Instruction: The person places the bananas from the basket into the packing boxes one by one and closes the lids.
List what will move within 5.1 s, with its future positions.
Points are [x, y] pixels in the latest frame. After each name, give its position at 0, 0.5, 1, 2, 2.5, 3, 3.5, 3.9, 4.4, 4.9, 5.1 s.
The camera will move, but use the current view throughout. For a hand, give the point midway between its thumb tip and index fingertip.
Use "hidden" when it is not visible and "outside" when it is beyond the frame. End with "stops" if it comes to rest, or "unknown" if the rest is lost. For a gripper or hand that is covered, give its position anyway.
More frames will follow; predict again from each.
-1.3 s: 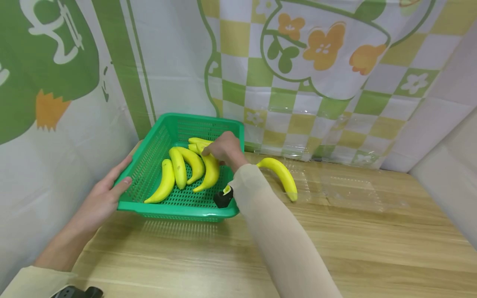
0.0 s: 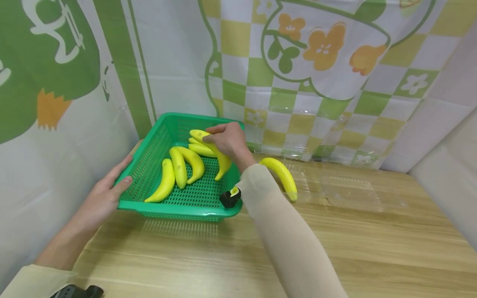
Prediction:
yellow banana: [218, 151] [223, 149] [231, 145] [261, 144] [279, 151] [296, 158] [303, 161] [306, 160] [309, 160] [306, 165] [305, 166]
right hand: [199, 136] [203, 132] [209, 128] [243, 128] [261, 135] [278, 142] [287, 145] [291, 144] [294, 147] [291, 154] [290, 155]

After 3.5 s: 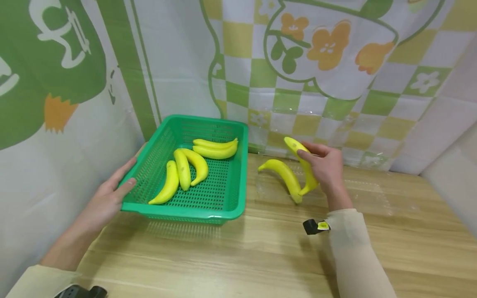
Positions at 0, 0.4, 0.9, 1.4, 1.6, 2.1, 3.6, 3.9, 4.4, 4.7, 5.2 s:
yellow banana: [306, 163] [310, 161] [312, 162] [310, 167] [309, 168] [304, 171] [300, 176] stops
right hand: [291, 146] [295, 145] [298, 148] [295, 155] [295, 156] [292, 160] [294, 154] [293, 154] [289, 153] [285, 152] [270, 143]

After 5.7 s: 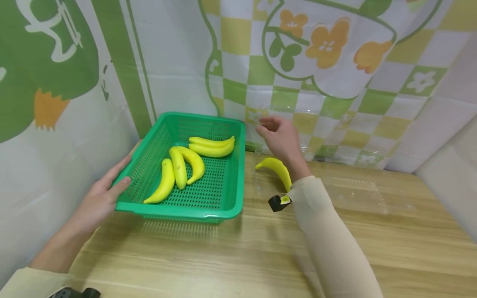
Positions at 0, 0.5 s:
right hand: [250, 124] [229, 112]

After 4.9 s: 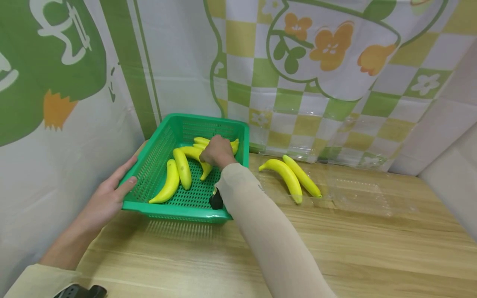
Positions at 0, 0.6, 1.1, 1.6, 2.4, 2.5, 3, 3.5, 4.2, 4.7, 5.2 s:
yellow banana: [200, 156] [200, 143] [200, 132] [201, 130] [202, 128] [201, 127] [199, 123] [206, 119] [228, 117] [248, 119] [270, 127]
right hand: [202, 155] [199, 139] [200, 132] [199, 129] [200, 126] [199, 125] [198, 121] [204, 117] [228, 115] [247, 118] [271, 126]

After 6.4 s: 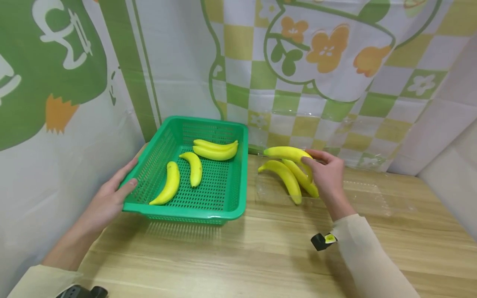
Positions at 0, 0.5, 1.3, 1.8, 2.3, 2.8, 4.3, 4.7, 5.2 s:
yellow banana: [293, 154] [293, 163] [287, 170] [287, 170] [286, 176] [282, 190] stops
right hand: [295, 153] [294, 161] [290, 170] [290, 170] [287, 171] [289, 168] [299, 163] [308, 158] [325, 151]

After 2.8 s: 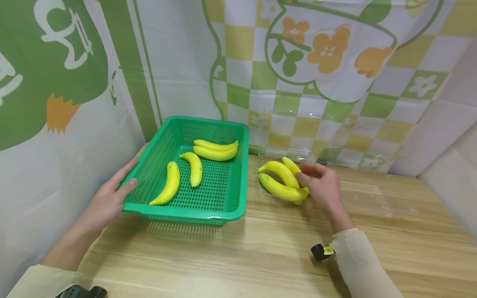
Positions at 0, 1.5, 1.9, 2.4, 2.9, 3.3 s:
right hand: [290, 169] [300, 163] [308, 158] [326, 152] [327, 133] [327, 124]

